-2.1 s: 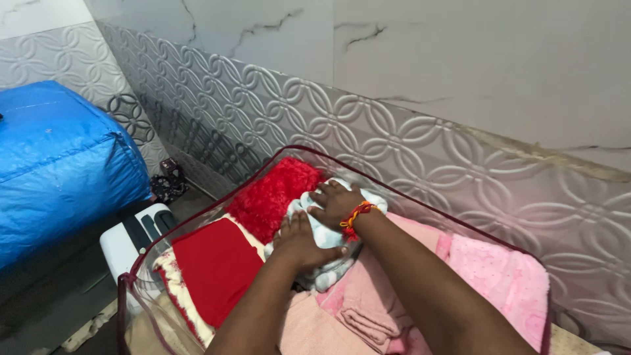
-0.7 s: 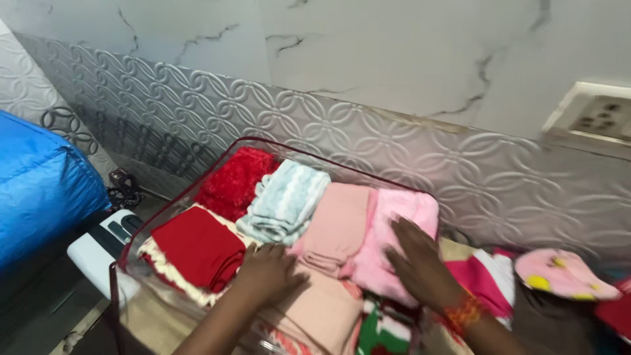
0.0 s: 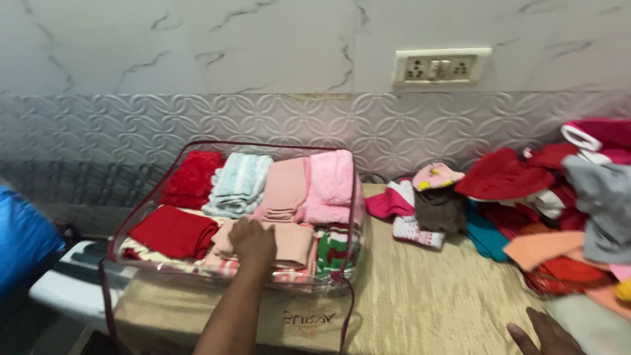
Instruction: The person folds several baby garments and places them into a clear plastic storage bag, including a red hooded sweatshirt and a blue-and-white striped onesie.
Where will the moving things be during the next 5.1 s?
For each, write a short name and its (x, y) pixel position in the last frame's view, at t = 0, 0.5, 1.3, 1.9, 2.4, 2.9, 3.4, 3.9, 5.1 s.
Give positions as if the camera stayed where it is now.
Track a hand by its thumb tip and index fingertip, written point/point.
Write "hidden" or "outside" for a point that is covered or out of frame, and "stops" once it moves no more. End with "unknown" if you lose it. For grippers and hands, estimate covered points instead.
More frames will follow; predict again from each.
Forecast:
red hooded sweatshirt with white printed front: (503, 177) (503, 177) (503, 177) (503, 177) (503, 177) (503, 177) (505, 166) (534, 34) (446, 291)
left hand: (270, 225)/(252, 219) (286, 233)/(259, 215) (363, 263)/(342, 234) (360, 254)/(349, 255) (378, 248)/(366, 223) (429, 307)/(422, 275) (400, 302)/(392, 274) (404, 291)/(395, 262) (432, 327)/(424, 293)
right hand: (506, 318)/(527, 302) outside/(580, 344) (553, 349)/(572, 336) (513, 344)/(528, 326) outside/(573, 352) (539, 336)/(549, 311) (534, 170)/(524, 154) outside outside/(496, 337)

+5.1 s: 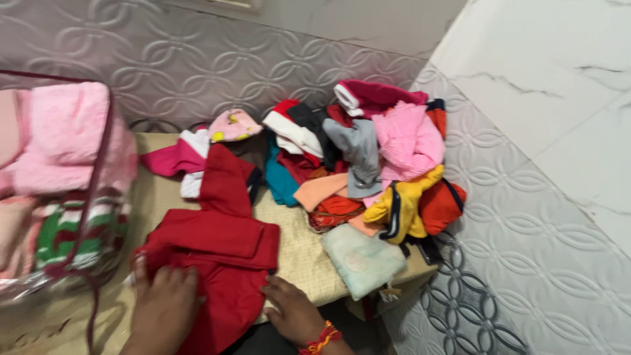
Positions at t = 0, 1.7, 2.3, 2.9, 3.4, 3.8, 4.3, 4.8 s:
red hooded sweatshirt with white printed front: (215, 258) (214, 230) (173, 281) (190, 280) (228, 309) (224, 296) (217, 285) (227, 284)
red baby pants: (337, 115) (364, 102) (328, 146) (323, 162) stops
left hand: (199, 301)/(191, 267) (223, 278)/(219, 243) (191, 259)/(182, 240) (156, 321)/(146, 292) (192, 351)/(167, 327) (164, 220)/(156, 218) (93, 218)/(91, 209) (104, 227)/(117, 227)
right hand: (268, 312)/(263, 287) (395, 54)/(396, 57) (350, 104)/(358, 100) (246, 231)/(254, 200) (281, 283)/(285, 241) (295, 220)/(297, 220) (272, 224)/(280, 210) (266, 222)/(281, 220)

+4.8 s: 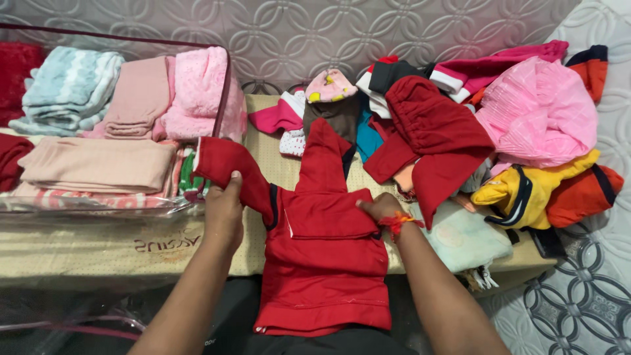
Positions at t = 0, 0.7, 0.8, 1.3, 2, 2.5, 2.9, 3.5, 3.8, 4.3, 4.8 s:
red hooded sweatshirt with white printed front: (323, 242) (325, 233) (323, 231) (322, 219) (329, 228) (323, 235) (327, 226) (329, 241) (322, 233) (314, 223) (320, 242)
left hand: (236, 173)/(244, 175) (349, 233)/(339, 198) (347, 241)/(337, 207) (343, 241)/(337, 211) (311, 232)/(300, 198) (256, 311)/(275, 291) (268, 283)/(273, 272) (275, 317)/(293, 302) (266, 317)/(281, 296) (338, 229)/(333, 202) (315, 193)/(300, 173)
right hand: (362, 195)/(376, 196) (347, 152)/(349, 141) (343, 153)/(343, 139) (349, 128)/(341, 115) (323, 199)/(328, 170) (391, 291)/(374, 268) (396, 301)/(390, 281) (401, 301)/(385, 293) (366, 179)/(358, 169) (332, 179)/(338, 169) (332, 194)/(342, 171)

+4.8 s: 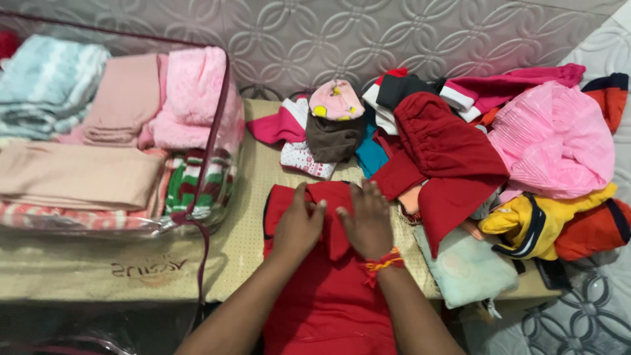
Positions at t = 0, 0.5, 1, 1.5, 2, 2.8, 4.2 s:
red hooded sweatshirt with white printed front: (325, 266) (331, 263) (332, 268) (333, 266) (326, 266) (335, 223) (322, 237)
left hand: (322, 212)/(307, 188) (306, 201)/(309, 189) (330, 219)/(327, 194) (280, 277)/(304, 255) (267, 311)/(276, 300) (324, 211)/(315, 187) (245, 240)/(250, 226)
right hand: (340, 212)/(352, 188) (361, 214)/(378, 199) (353, 216)/(361, 196) (392, 266)/(379, 243) (394, 313)/(387, 292) (345, 202)/(360, 178) (397, 234)/(387, 223)

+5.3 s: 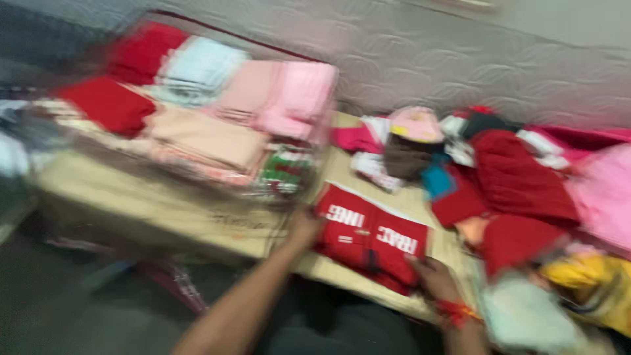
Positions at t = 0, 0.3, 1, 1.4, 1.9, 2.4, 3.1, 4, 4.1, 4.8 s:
red baby pants: (513, 192) (517, 201) (487, 176) (486, 142) (444, 154) (459, 121) (430, 152) (403, 254) (407, 252) (372, 241)
left hand: (323, 217)/(310, 210) (330, 236)/(306, 210) (344, 191)/(336, 148) (476, 54)/(433, 7) (491, 56)/(475, 44) (579, 10)/outside (456, 27)/(448, 12) (418, 298)/(414, 245) (422, 296)/(412, 244) (351, 206)/(347, 192)
right hand: (410, 259)/(408, 266) (499, 237)/(524, 228) (521, 117)/(525, 117) outside (550, 63)/(567, 69) (544, 65)/(527, 42) (458, 263)/(441, 236) (510, 265)/(507, 261) (516, 251)/(510, 249) (369, 229)/(384, 211)

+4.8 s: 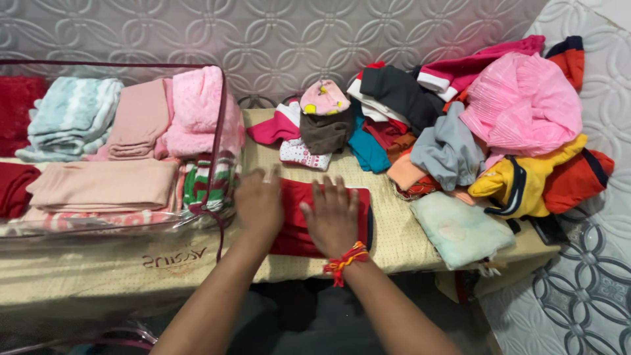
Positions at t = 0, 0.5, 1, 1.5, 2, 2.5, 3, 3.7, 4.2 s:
red hooded sweatshirt with white printed front: (315, 219) (317, 218) (314, 228) (326, 223) (234, 169) (19, 186) outside outside outside
red baby pants: (311, 217) (315, 217) (312, 218) (321, 219) (222, 167) outside outside outside outside
left hand: (281, 190)/(274, 178) (286, 199)/(287, 184) (285, 205)/(275, 210) (297, 213)/(249, 207) (181, 149)/(158, 149) outside outside outside outside
right hand: (304, 207)/(313, 185) (326, 207)/(342, 187) (341, 207)/(339, 218) (345, 204)/(339, 215) unknown

